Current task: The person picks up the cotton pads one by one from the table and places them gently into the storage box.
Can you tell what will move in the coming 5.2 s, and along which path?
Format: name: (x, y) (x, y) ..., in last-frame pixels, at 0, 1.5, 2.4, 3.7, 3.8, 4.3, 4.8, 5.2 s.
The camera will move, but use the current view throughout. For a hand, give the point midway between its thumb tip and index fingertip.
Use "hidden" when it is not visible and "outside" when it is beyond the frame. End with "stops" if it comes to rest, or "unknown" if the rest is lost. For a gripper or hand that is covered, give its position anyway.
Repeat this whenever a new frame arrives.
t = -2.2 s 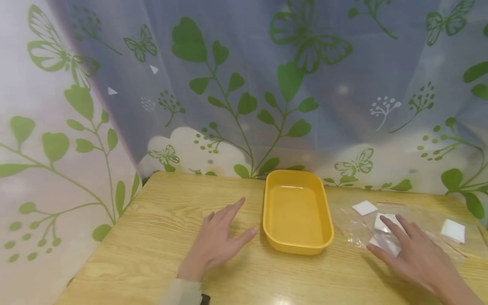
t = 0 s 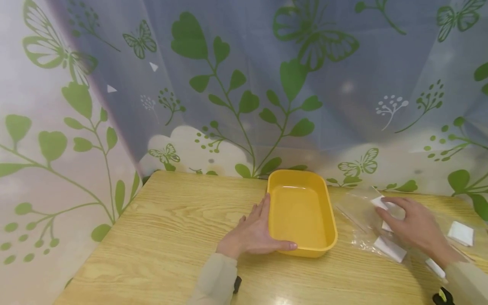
cotton pad in clear bag: (379, 204) (375, 203) (359, 191) (306, 203) (305, 203) (303, 204) (301, 213) (301, 213)
right hand: (371, 202) (370, 211) (356, 200) (305, 208) (304, 208) (302, 208) (304, 206) (311, 206)

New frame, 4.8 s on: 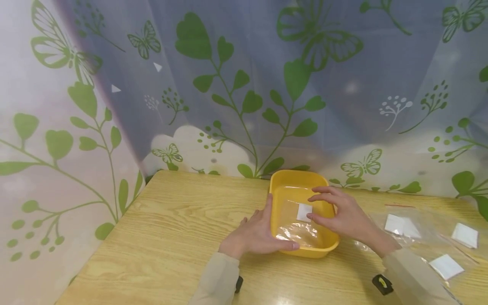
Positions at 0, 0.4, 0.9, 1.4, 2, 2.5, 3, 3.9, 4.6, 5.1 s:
right hand: (306, 207) (313, 206) (328, 208) (343, 212) (361, 217) (375, 222) (387, 220) stops

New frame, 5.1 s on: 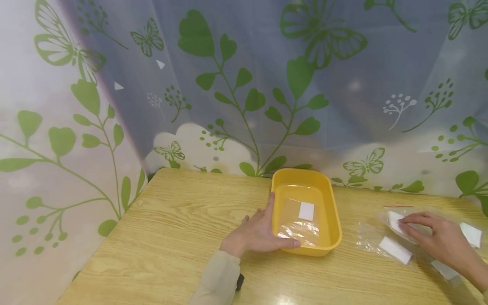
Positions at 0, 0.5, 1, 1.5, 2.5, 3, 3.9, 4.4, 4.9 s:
cotton pad in clear bag: (396, 222) (391, 218) (384, 213) (375, 211) (347, 207) (330, 204) (304, 212) (297, 223) (294, 225)
right hand: (391, 221) (385, 218) (380, 215) (370, 213) (346, 209) (331, 208) (307, 214) (301, 216) (305, 214)

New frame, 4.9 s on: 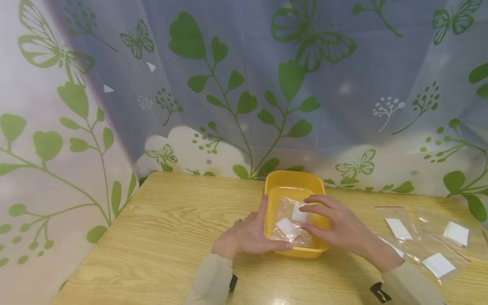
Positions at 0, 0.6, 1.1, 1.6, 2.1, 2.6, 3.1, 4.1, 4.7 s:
cotton pad in clear bag: (392, 247) (392, 247) (392, 247) (392, 247) (392, 247) (387, 248) (386, 246) (380, 241) (369, 230)
right hand: (298, 216) (321, 216) (339, 217) (357, 227) (365, 237) (369, 241) (370, 241) (360, 238) (355, 228)

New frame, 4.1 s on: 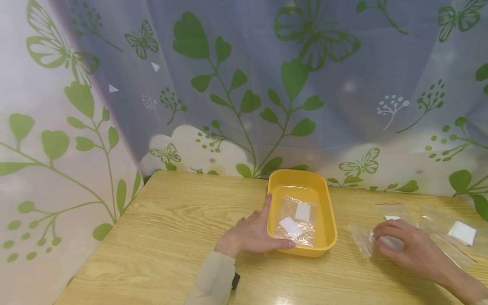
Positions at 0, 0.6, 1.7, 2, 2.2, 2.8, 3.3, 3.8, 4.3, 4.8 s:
cotton pad in clear bag: (384, 240) (373, 229) (334, 209) (322, 206) (317, 206) (305, 208) (295, 217) stops
right hand: (364, 237) (359, 228) (325, 207) (313, 206) (308, 206) (297, 204) (307, 203) (328, 206) (346, 209) (361, 212)

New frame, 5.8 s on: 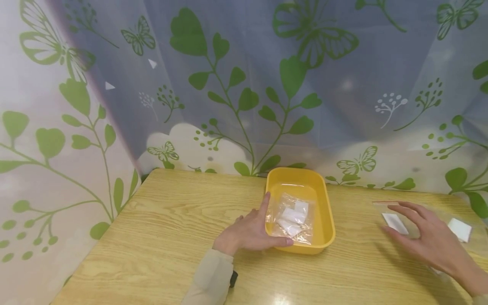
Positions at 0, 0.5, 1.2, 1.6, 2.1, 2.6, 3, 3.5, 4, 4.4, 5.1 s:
cotton pad in clear bag: (395, 224) (395, 224) (395, 222) (393, 222) (383, 216) (376, 212) (370, 209) (363, 206) (350, 203) (342, 203) (323, 199)
right hand: (378, 214) (384, 216) (380, 220) (380, 224) (380, 226) (376, 223) (370, 220) (364, 219) (353, 215) (347, 214) (325, 209)

